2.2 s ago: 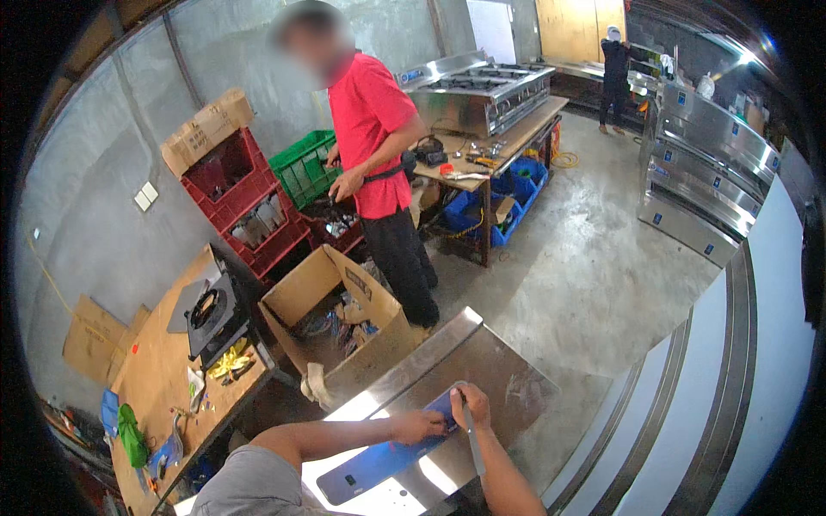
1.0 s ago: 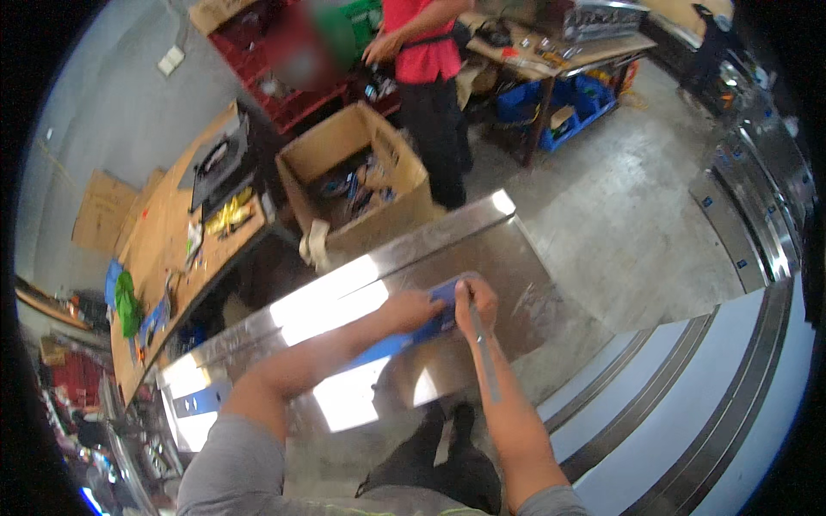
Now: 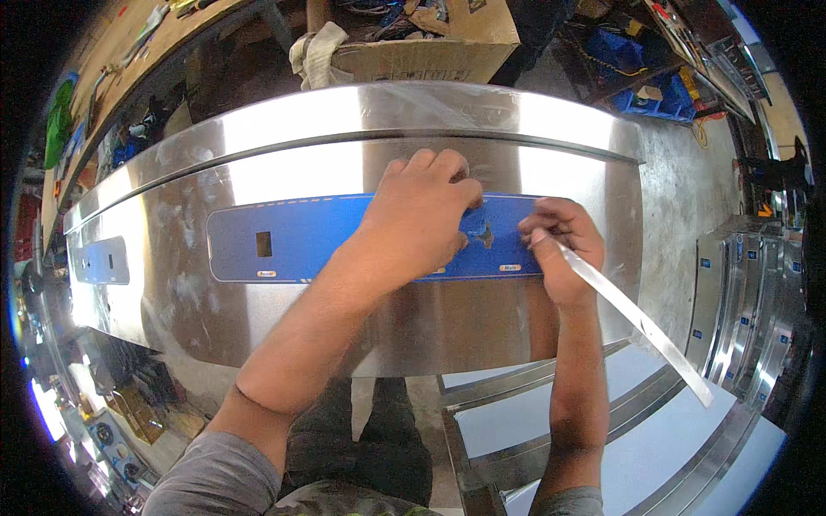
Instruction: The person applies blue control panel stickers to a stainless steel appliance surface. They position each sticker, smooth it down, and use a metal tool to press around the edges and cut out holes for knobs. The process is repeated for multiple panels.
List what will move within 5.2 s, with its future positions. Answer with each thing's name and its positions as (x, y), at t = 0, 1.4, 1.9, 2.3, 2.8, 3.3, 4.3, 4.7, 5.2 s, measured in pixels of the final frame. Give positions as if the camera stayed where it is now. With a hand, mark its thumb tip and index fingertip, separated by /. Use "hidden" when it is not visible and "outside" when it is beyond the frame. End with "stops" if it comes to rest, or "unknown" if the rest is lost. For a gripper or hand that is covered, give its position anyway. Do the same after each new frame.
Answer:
long thin metal blade tool: (632, 311) (544, 258) (603, 161) (605, 173) (625, 191) (627, 227) (615, 209) (603, 188) (619, 208)
left hand: (454, 233)/(467, 200) (461, 234)/(464, 219) (459, 233)/(459, 220) (455, 231)/(457, 217) (450, 237)/(462, 212) (452, 233)/(461, 213) (525, 208)/(520, 188) (504, 216)/(509, 191) (498, 212)/(507, 196)
right hand: (535, 231)/(532, 211) (498, 253)/(500, 241) (488, 236)/(494, 224) (483, 239)/(489, 228) (513, 236)/(515, 224) (510, 248)/(512, 235) (511, 236)/(517, 219) (504, 240)/(511, 231) (499, 237)/(503, 228)

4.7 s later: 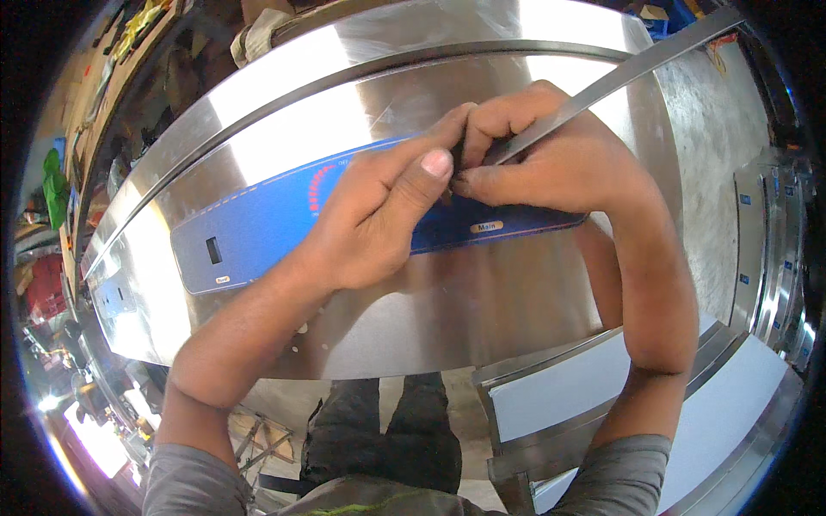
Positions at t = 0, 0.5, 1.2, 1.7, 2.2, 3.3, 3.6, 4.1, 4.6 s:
long thin metal blade tool: (604, 88) (635, 114) (625, 105) (616, 105) (622, 125) (622, 114) (628, 207) (628, 232) (594, 314)
left hand: (441, 151)/(465, 119) (433, 149)/(464, 127) (435, 147)/(462, 118) (435, 143)/(463, 123) (433, 143)/(461, 120) (428, 144)/(462, 119) (421, 141)/(458, 120) (419, 133)/(460, 114) (428, 133)/(469, 120)
right hand: (472, 188)/(482, 174) (459, 185)/(467, 171) (455, 190)/(464, 175) (465, 179)/(467, 175) (469, 182)/(469, 178) (472, 174)/(460, 165) (459, 193)/(456, 177) (469, 208)/(467, 192) (479, 217)/(477, 215)

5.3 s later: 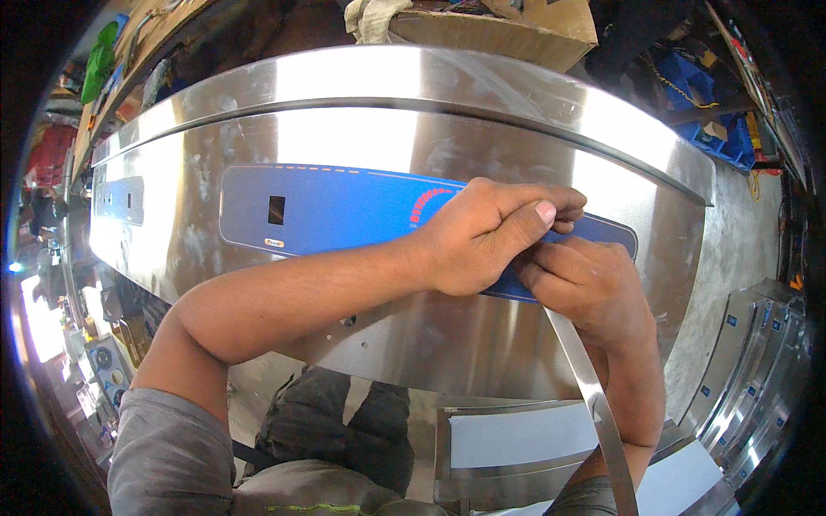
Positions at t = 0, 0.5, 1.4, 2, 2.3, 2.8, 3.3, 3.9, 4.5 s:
long thin metal blade tool: (591, 387) (603, 381) (638, 365) (598, 387) (567, 404) (570, 399) (556, 397) (560, 397) (546, 398)
left hand: (549, 205)/(573, 203) (550, 211)/(572, 207) (558, 187)/(572, 194) (558, 189)/(572, 204) (564, 198)/(572, 203) (566, 198)/(573, 206) (564, 197)/(573, 211) (567, 200)/(570, 210) (568, 203)/(570, 212)
right hand: (538, 283)/(541, 282) (543, 280)/(551, 283) (556, 286)/(546, 270) (543, 292)/(544, 282) (530, 298)/(541, 291) (539, 296)/(543, 288) (536, 299)/(535, 285) (535, 300)/(536, 288) (535, 307)/(530, 286)

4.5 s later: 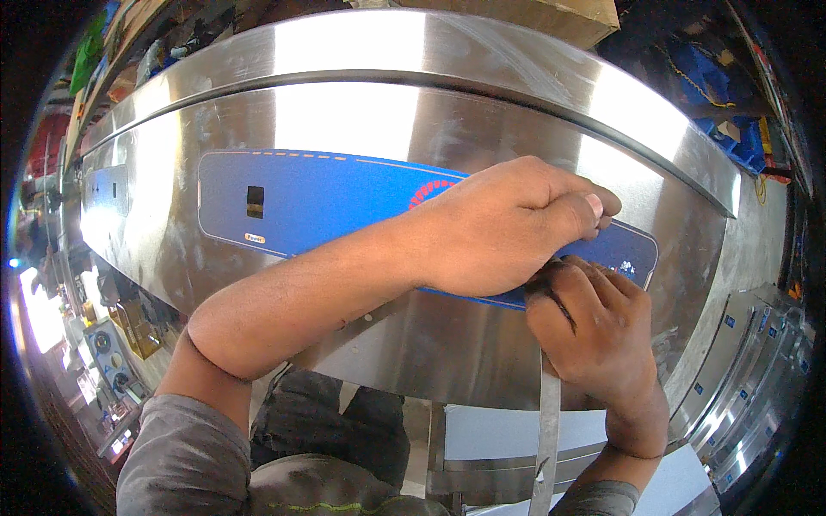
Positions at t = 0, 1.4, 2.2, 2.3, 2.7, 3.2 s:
right hand: (544, 317)/(541, 296) (528, 327)/(541, 322) (539, 318)/(547, 307) (544, 317)/(546, 299) (545, 317)/(541, 298) (532, 312)/(540, 307)

